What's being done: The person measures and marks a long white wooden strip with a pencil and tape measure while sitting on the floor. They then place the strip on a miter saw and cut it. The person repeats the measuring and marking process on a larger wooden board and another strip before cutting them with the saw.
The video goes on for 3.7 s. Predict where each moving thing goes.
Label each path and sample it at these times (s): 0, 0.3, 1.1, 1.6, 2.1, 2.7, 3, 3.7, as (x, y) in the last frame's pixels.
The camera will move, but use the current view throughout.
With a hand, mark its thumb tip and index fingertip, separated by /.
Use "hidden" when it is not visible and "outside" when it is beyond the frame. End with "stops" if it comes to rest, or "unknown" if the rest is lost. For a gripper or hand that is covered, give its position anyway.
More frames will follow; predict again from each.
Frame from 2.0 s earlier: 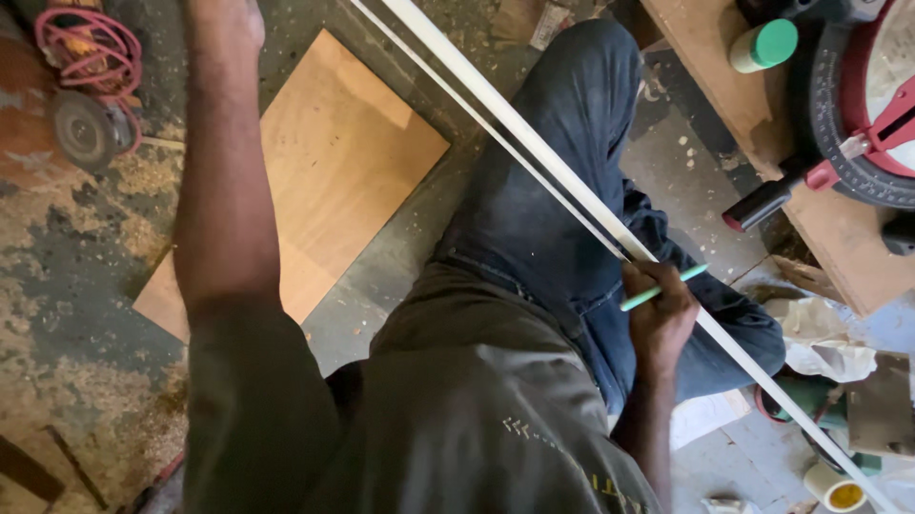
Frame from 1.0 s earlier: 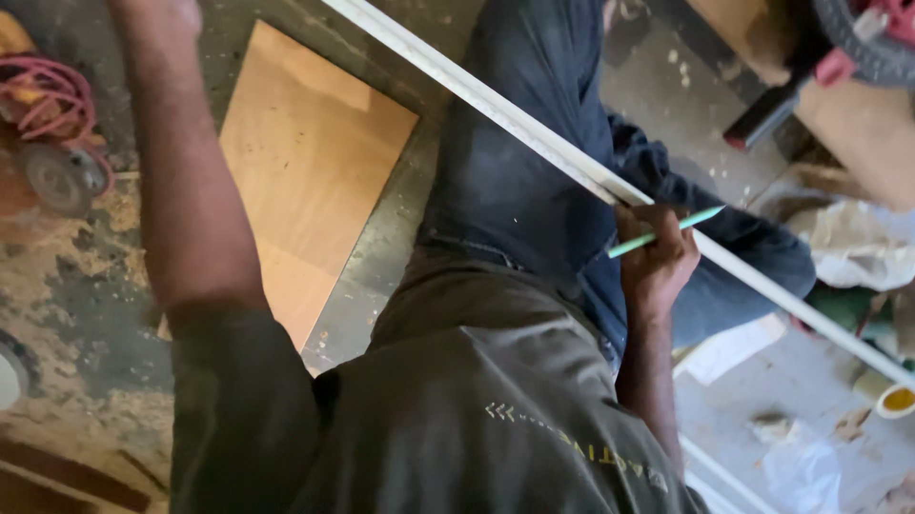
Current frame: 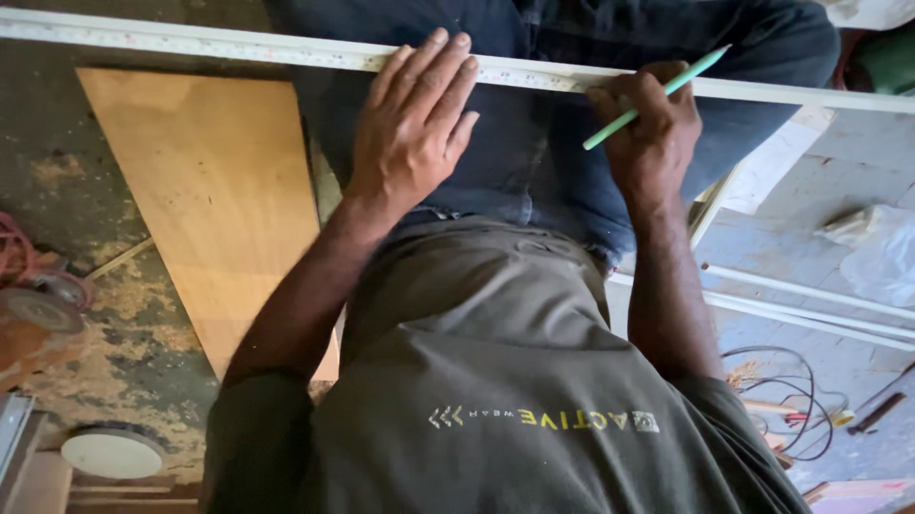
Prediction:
long white wooden strip: (522, 69) (551, 70) (534, 66) (530, 64) (520, 63) hidden hidden hidden
white tape measure: (479, 74) (509, 76) (511, 77) (509, 74) (506, 72) (690, 121) (684, 122) (690, 129)
green pencil: (656, 97) (699, 105) (727, 116) (715, 117) (722, 128) (608, 144) (588, 144) (602, 150)
left hand: (474, 116)/(471, 64) (489, 120)/(491, 64) (591, 138)/(616, 91) (626, 164)/(656, 99) (631, 164)/(656, 88) (612, 146)/(622, 120) (610, 145)/(615, 122) (597, 148)/(593, 132)
right hand: (598, 103)/(615, 92) (635, 101)/(657, 99) (679, 109)/(693, 109) (685, 107)/(699, 100) (683, 100)/(716, 81) (581, 123)/(600, 113) (567, 134)/(581, 112) (575, 128)/(591, 113)

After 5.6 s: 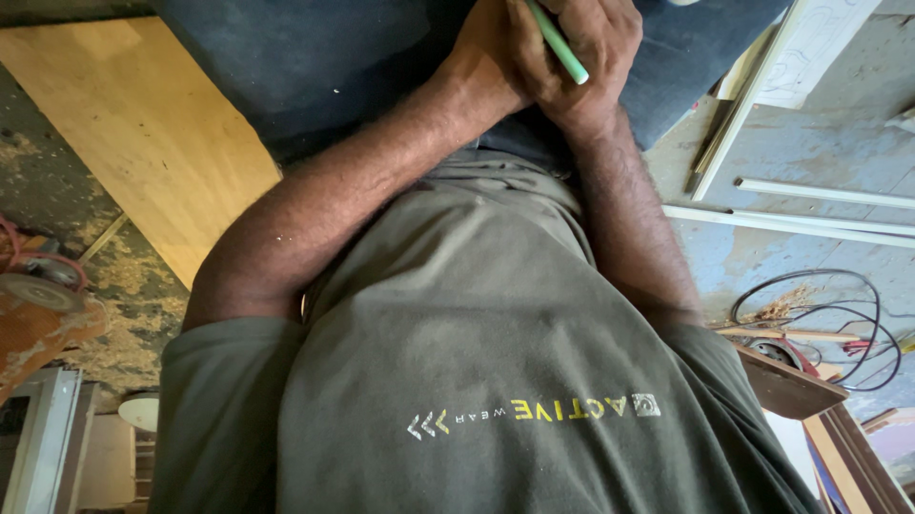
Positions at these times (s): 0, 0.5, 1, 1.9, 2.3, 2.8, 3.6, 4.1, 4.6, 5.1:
white tape measure: (683, 1) outside outside outside outside outside outside outside (454, 92) (528, 136)
green pencil: hidden (554, 37) (553, 36) (551, 30) (549, 30) (550, 31) (653, 10) outside (628, 3) (745, 93)
left hand: (567, 41)/(556, 28) (564, 37)/(552, 29) (564, 36)/(553, 23) (566, 34)/(551, 15) (563, 37)/(552, 22) (570, 34)/(560, 15) (597, 56)/outside (530, 50)/outside (410, 3)/outside outside

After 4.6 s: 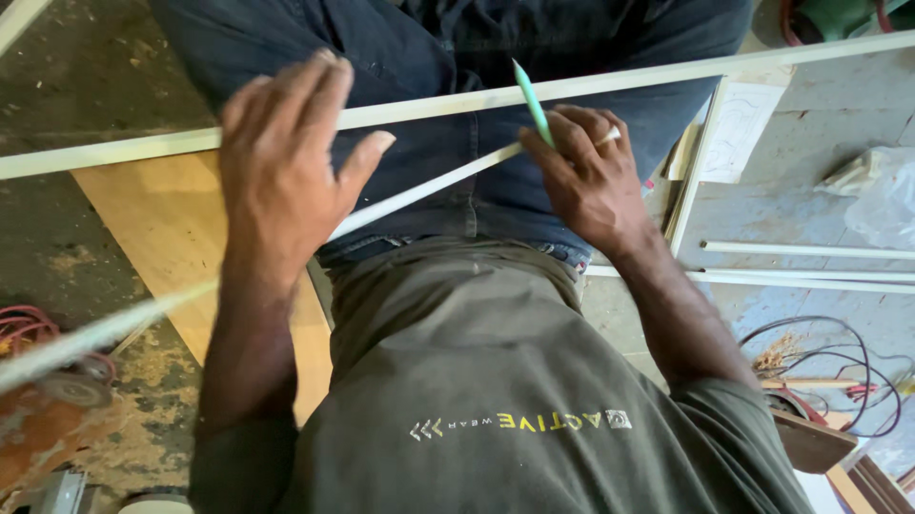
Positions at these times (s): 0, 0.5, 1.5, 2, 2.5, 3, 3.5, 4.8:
long white wooden strip: (457, 103) (526, 86) (587, 27) (666, 11) outside outside outside outside
white tape measure: (429, 187) (495, 209) (600, 244) (600, 244) hidden hidden hidden hidden
green pencil: (535, 109) (658, 149) hidden hidden hidden hidden outside outside
left hand: (381, 137)/(337, 66) (338, 130)/(338, 101) (384, 65)/(387, 18) (359, 48)/outside outside outside outside outside
right hand: (548, 155)/(526, 130) (631, 200)/(633, 173) (874, 24)/outside outside outside outside outside outside

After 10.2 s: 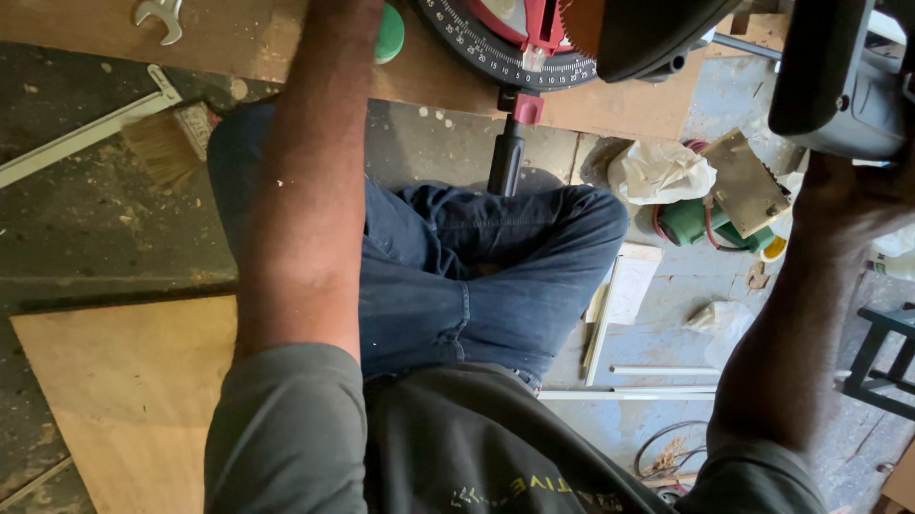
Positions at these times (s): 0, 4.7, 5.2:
red and black miter saw: (586, 31) (567, 9) (578, 20)
right hand: (819, 125)/(876, 95) (817, 104)/(852, 74) (841, 152)/(888, 126)

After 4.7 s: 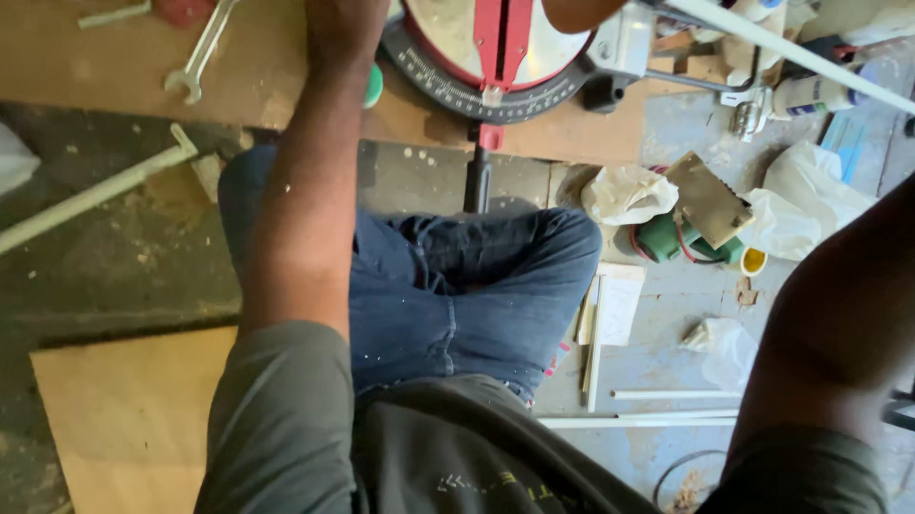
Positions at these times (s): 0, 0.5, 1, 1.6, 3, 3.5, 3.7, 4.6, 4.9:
long white wooden strip: hidden outside (465, 138) (467, 311) (464, 296) (454, 294) (457, 294) (448, 288) (450, 286)
green pencil: hidden hidden hidden hidden (598, 357) (566, 346) (569, 345) (574, 351) (565, 341)
right hand: (731, 83)/(752, 54) (775, 124)/(809, 96) (598, 313)/(607, 298) (529, 357)/(542, 333) (598, 341)/(591, 329) (547, 325)/(554, 321) (550, 324)/(556, 320) (559, 332)/(565, 326) (548, 321)/(554, 318)

